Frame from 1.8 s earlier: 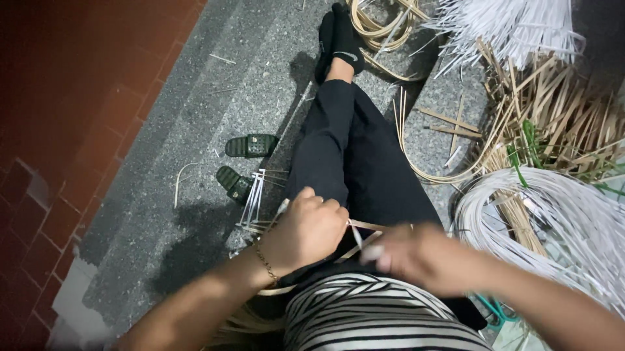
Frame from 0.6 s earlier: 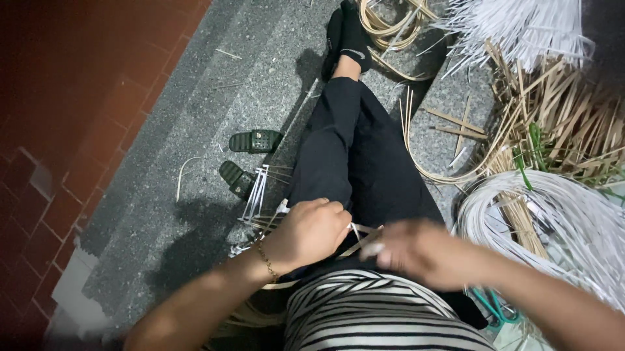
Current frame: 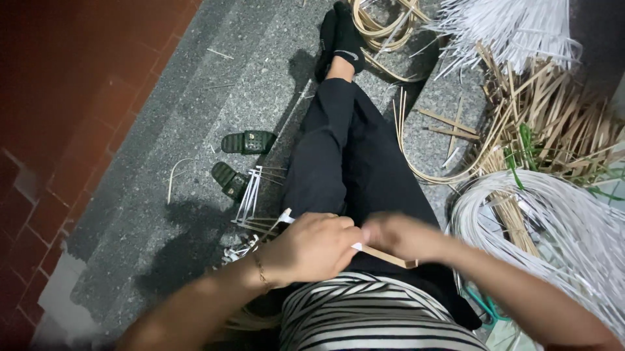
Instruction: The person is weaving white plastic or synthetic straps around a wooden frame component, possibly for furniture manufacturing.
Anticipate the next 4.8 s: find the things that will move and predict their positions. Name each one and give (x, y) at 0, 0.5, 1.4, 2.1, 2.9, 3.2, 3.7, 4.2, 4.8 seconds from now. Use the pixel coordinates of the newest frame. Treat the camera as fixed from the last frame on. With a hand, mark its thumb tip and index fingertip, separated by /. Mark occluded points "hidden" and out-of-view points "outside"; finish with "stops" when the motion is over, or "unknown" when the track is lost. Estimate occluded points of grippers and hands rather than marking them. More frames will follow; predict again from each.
white plastic strap: (358, 246) (362, 227) (361, 226) (355, 250) (361, 244) (361, 250) (362, 248) (368, 238) (366, 250)
left hand: (357, 246)/(352, 243) (355, 251)/(346, 248) (354, 245)/(344, 239) (358, 258)/(359, 248) (362, 245)/(360, 242) (357, 239)/(351, 238) (363, 250)/(357, 249) (366, 256)/(358, 252) (370, 261)/(365, 252)
right hand: (364, 245)/(363, 250) (378, 226)/(373, 231) (376, 231)/(378, 235) (370, 256)/(368, 256) (379, 248)/(376, 247) (375, 276)/(365, 269) (373, 255)/(370, 263) (386, 236)/(377, 241) (383, 247)/(378, 248)

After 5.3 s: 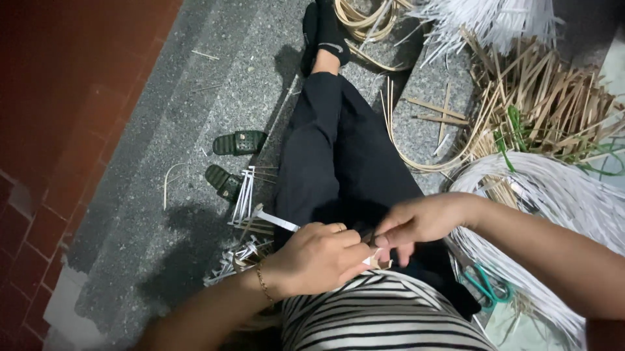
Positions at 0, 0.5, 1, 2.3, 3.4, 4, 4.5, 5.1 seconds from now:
bent wooden frame: (312, 249) (306, 231) (303, 232) (290, 213) (277, 236) (304, 218) (304, 221) (300, 225)
white plastic strap: (371, 259) (364, 234) (362, 234) (323, 201) (311, 242) (350, 213) (349, 214) (360, 213)
white plastic strap: hidden hidden hidden hidden (443, 47) (405, 144) (426, 162) (386, 219)
left hand: (368, 268)/(364, 256) (359, 232)/(350, 230) (358, 228)/(352, 226) (332, 203)/(331, 195) (320, 232)/(319, 234) (355, 215)/(358, 210) (355, 218)/(356, 212) (359, 219)/(362, 211)
right hand: (380, 242)/(380, 256) (373, 254)/(383, 249) (372, 256)/(370, 261) (411, 201)/(406, 191) (433, 60)/(440, 51) (410, 142)/(405, 144) (502, 104)/(489, 98) (413, 225)/(388, 214)

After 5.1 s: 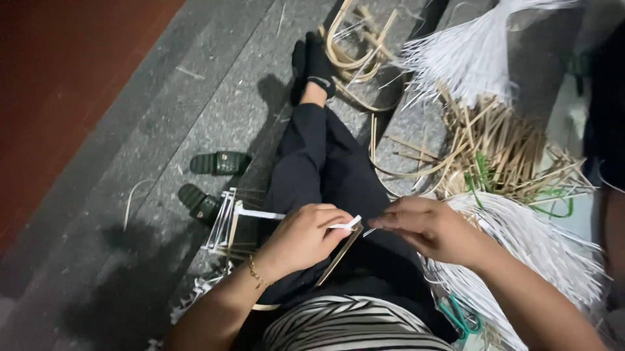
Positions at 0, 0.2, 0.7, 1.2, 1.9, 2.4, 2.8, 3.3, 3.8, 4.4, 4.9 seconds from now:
bent wooden frame: (288, 234) (290, 236) (295, 237) (296, 238) (291, 239) (298, 241) (287, 243) stops
white plastic strap: (347, 224) (357, 210) (363, 227) (370, 239) (376, 229) (374, 237) hidden hidden hidden hidden hidden
white plastic strap: (371, 231) (349, 234) (365, 237) (364, 237) (364, 264) (362, 209) (348, 224) (357, 206) (314, 151) (319, 174) (321, 173)
left hand: (347, 230)/(349, 223) (352, 238)/(347, 233) (356, 239)/(354, 234) (359, 239)/(358, 233) (348, 235)/(354, 227) (359, 243)/(350, 240) (347, 235)/(337, 235) (346, 231)/(347, 231) (341, 231)/(340, 234) (349, 223)/(344, 233) (351, 228)/(344, 235)
right hand: (395, 237)/(373, 226) (382, 240)/(362, 232) (387, 240)/(375, 222) (391, 245)/(380, 230) (372, 268)/(358, 252) (357, 223)/(366, 241) (357, 224)/(354, 221) (361, 230)/(357, 232) (364, 234)/(349, 211) (365, 235)/(363, 227) (360, 224)/(360, 220)

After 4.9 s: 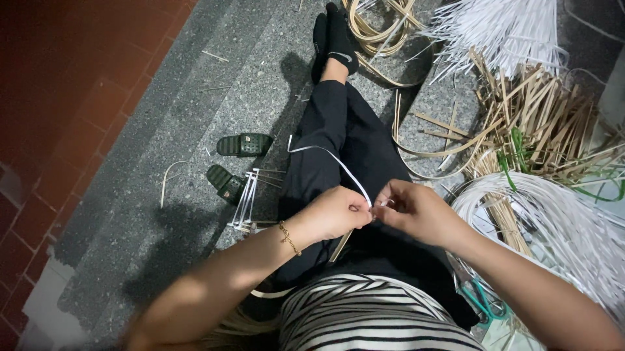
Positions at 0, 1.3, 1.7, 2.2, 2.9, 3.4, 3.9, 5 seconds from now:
bent wooden frame: (303, 236) (289, 213) (289, 219) (286, 222) (293, 216) (294, 238) (308, 253) (304, 245)
white plastic strap: (338, 161) (392, 171) (387, 217) (390, 218) (385, 228) (407, 217) (349, 158) (327, 161)
left hand: (370, 218)/(363, 225) (330, 182)/(333, 177) (327, 191)/(332, 184) (329, 195)/(333, 189) (331, 198)/(331, 187) (318, 206)/(328, 210) (360, 217)/(355, 216) (353, 219)/(351, 215)
right hand: (378, 214)/(379, 210) (371, 205)/(364, 183) (337, 215)/(327, 202) (337, 213)/(330, 191) (333, 219)/(323, 187) (371, 192)/(367, 161) (366, 204)/(355, 202) (349, 200)/(361, 206)

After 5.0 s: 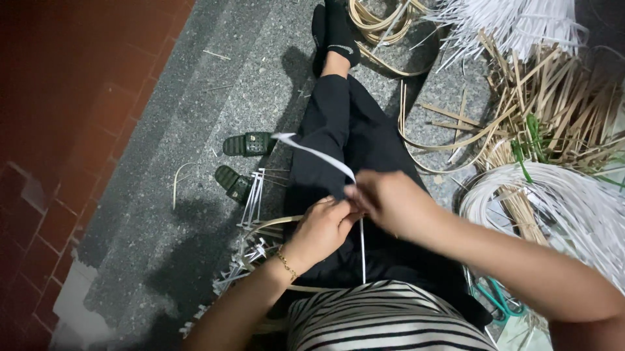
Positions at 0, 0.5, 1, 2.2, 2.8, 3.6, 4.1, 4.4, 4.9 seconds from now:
white plastic strap: (327, 158) (341, 284) (297, 280) (371, 264) (374, 167) (385, 167) (374, 158) (368, 190) (381, 203)
left hand: (356, 215)/(354, 212) (354, 214)/(354, 205) (359, 215)/(362, 209) (367, 219)/(361, 213) (362, 215)/(363, 207) (368, 223)/(362, 223) (364, 201)/(357, 197) (358, 202)/(350, 200) (349, 207)/(354, 203)
right hand: (350, 198)/(363, 202) (356, 263)/(350, 245) (372, 195)/(369, 218) (374, 205)/(378, 232) (376, 220)/(385, 223) (391, 153)/(380, 155) (389, 166)/(386, 163) (365, 206)/(361, 211) (382, 215)/(376, 194)

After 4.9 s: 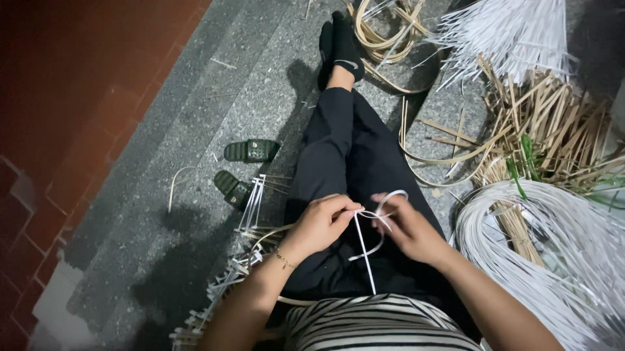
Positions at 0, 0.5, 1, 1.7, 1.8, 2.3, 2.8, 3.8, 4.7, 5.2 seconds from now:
bent wooden frame: (311, 253) (311, 256) (309, 257) (311, 259) (312, 259) (312, 260) (312, 280) (310, 249) (346, 188) (364, 204)
white plastic strap: (383, 210) (379, 212) (368, 203) (372, 203) (371, 202) (361, 224) (368, 212) (386, 237) (388, 153) (410, 179)
teal-handled scissors: (488, 306) (488, 306) (488, 306) (488, 306) (488, 306) (488, 306) (488, 306) (488, 306) (539, 312) (434, 248)
left hand: (352, 213)/(357, 209) (349, 211)/(353, 208) (359, 217)/(356, 214) (364, 223)/(357, 219) (364, 224)/(357, 220) (353, 220)/(357, 212) (343, 254)/(354, 244) (316, 238)/(317, 234) (364, 171)/(365, 155) (384, 187)/(383, 178)
right hand: (382, 222)/(377, 201) (377, 240)/(370, 199) (361, 226)/(354, 182) (368, 211)/(363, 219) (364, 206)/(362, 215) (363, 220)/(359, 213) (375, 206)/(375, 209) (487, 262)/(489, 248) (530, 335)/(546, 297) (424, 273)/(441, 233)

